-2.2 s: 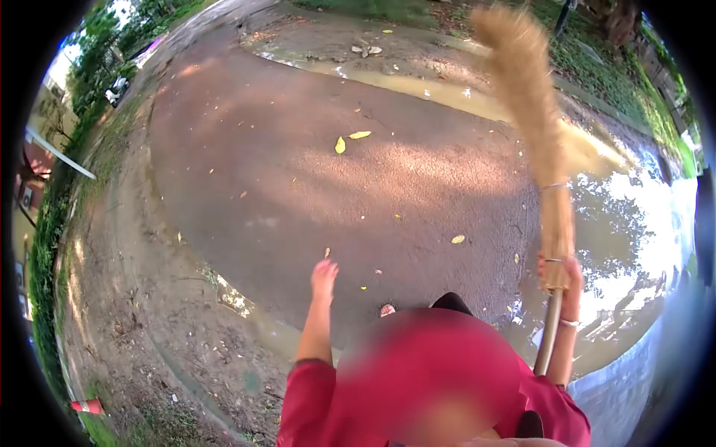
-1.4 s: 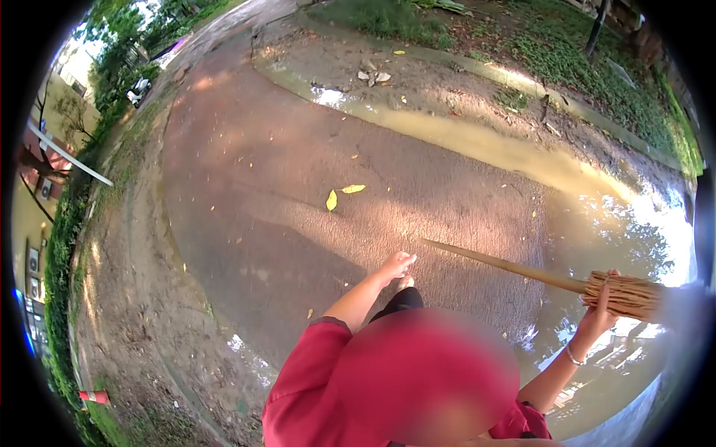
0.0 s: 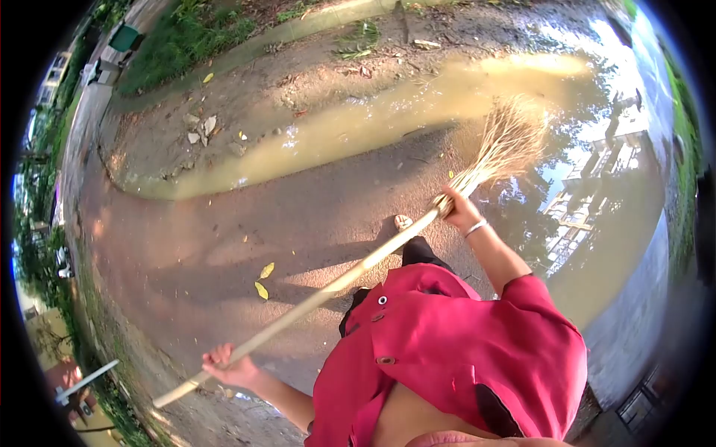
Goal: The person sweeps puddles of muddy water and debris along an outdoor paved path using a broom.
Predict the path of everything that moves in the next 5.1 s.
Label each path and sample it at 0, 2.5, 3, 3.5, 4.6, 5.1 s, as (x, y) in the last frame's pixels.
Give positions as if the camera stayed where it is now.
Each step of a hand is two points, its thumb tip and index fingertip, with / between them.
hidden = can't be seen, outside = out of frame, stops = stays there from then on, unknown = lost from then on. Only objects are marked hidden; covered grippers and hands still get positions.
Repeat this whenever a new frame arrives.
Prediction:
straw broom with bamboo handle: (392, 246) (231, 246) (120, 271) (125, 295) (85, 270) (91, 264)
left hand: (204, 367)/(208, 360) (152, 330)/(160, 331) (95, 353)/(97, 357) (124, 421)/(127, 419) (66, 313)/(69, 315) unknown
right hand: (444, 187)/(443, 191) (284, 223)/(284, 218) (141, 259)/(144, 257) (131, 292)/(133, 294) (104, 259)/(105, 257) unknown

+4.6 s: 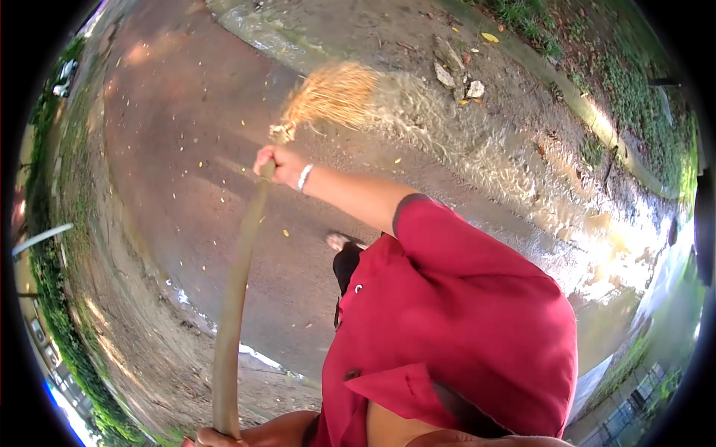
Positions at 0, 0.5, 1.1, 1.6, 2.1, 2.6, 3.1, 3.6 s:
straw broom with bamboo handle: (257, 201) (204, 143) (181, 116) (94, 74) (80, 82) (125, 54) (94, 35) (89, 39)

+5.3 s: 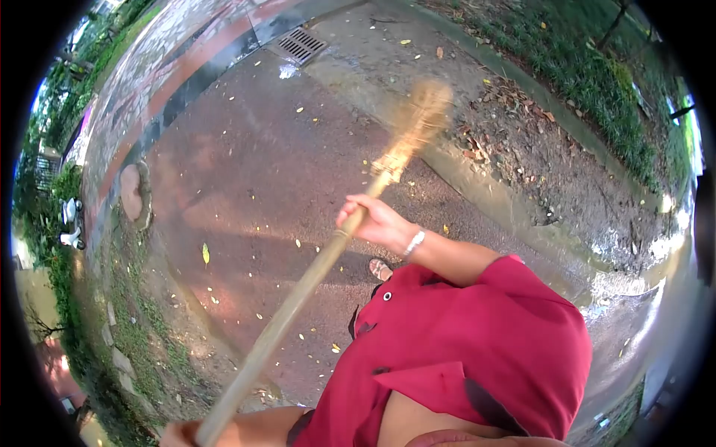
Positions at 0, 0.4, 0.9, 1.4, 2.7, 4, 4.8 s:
straw broom with bamboo handle: (341, 238) (336, 238) (266, 135) (244, 62) (229, 94) (252, 107) (261, 106)
left hand: outside (151, 288)/(161, 297) (133, 293)/(142, 299) (135, 99)/(137, 105) (122, 192)/(126, 195) (167, 187)/(171, 184) (157, 227)/(164, 227)
right hand: (351, 196)/(357, 202) (396, 210)/(392, 216) (281, 138)/(284, 141) (259, 78)/(262, 80) (237, 90)/(239, 92) (275, 106)/(277, 107) (270, 101)/(273, 103)

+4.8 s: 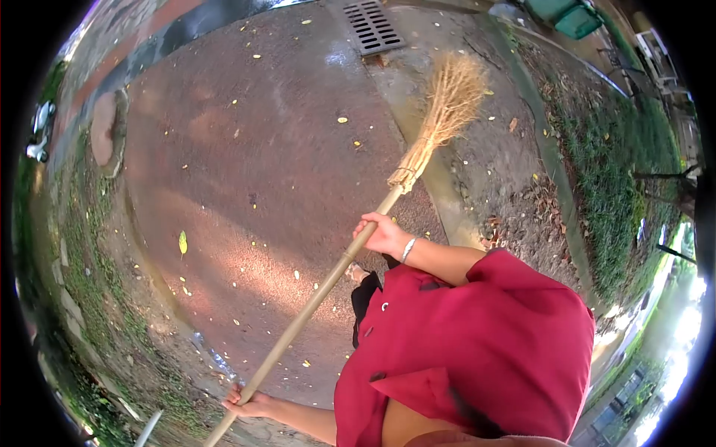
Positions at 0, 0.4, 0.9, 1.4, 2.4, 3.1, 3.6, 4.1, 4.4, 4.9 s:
straw broom with bamboo handle: (358, 242) (386, 161) (353, 12) (385, 11) (369, 65) (367, 77) (376, 57) (398, 10) outside (428, 43)
reddish-brown dead leaf: (378, 60) (378, 60) (378, 60) (378, 60) (380, 78) (377, 91) (444, 98) (519, 109) stops
left hand: (221, 402)/(234, 404) (188, 253)/(191, 249) (252, 10)/(249, 7) outside (280, 3)/(274, 1) outside/(264, 0) outside outside outside outside
right hand: (364, 216)/(366, 220) (436, 136)/(435, 140) (419, 81)/(412, 84) (411, 43)/(411, 45) (379, 66)/(381, 64) (378, 66)/(379, 66) (432, 46)/(435, 49) (450, 62)/(445, 65) (442, 26)/(435, 25) (452, 71)/(448, 74)

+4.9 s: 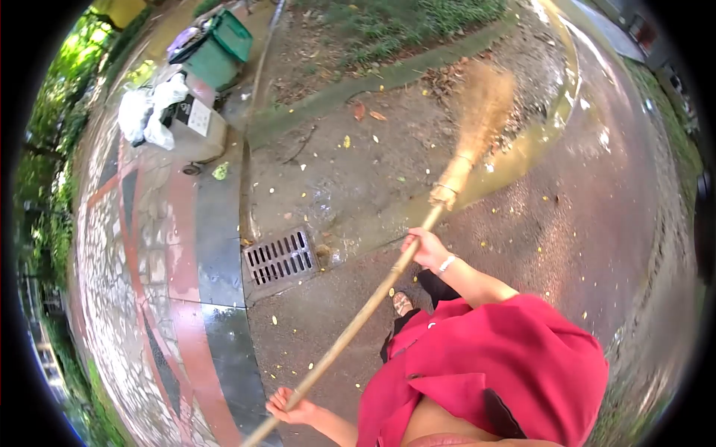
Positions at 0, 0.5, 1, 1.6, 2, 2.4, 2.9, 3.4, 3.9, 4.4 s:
straw broom with bamboo handle: (401, 265) (542, 223) (586, 171) (633, 162) (653, 157) (660, 182) (685, 157) hidden (668, 82) (659, 71)
left hand: (267, 404)/(281, 410) (444, 196)/(445, 189) (599, 97)/(599, 98) (652, 134)/(652, 133) (664, 139)/(663, 138) (661, 137)/(660, 137) (658, 125)/(656, 126) (663, 110)/(662, 110) (667, 92)/(668, 87) (658, 77)/(659, 75)
right hand: (410, 230)/(412, 233) (561, 217)/(561, 224) (595, 234)/(590, 237) (626, 217)/(622, 216) (643, 186)/(644, 185) (655, 189)/(655, 191) (690, 157)/(691, 156) unknown

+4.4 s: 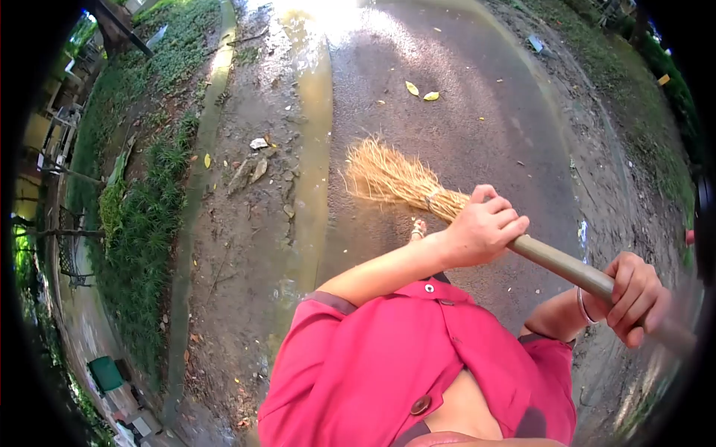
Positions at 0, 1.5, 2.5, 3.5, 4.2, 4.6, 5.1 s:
straw broom with bamboo handle: (515, 241) (466, 103) (394, 16) outside outside outside outside
left hand: (511, 241)/(524, 223) (448, 104)/(448, 106) (381, 23)/(381, 25) outside outside outside outside
right hand: (627, 350)/(646, 329) (584, 136)/(585, 140) outside outside outside outside outside

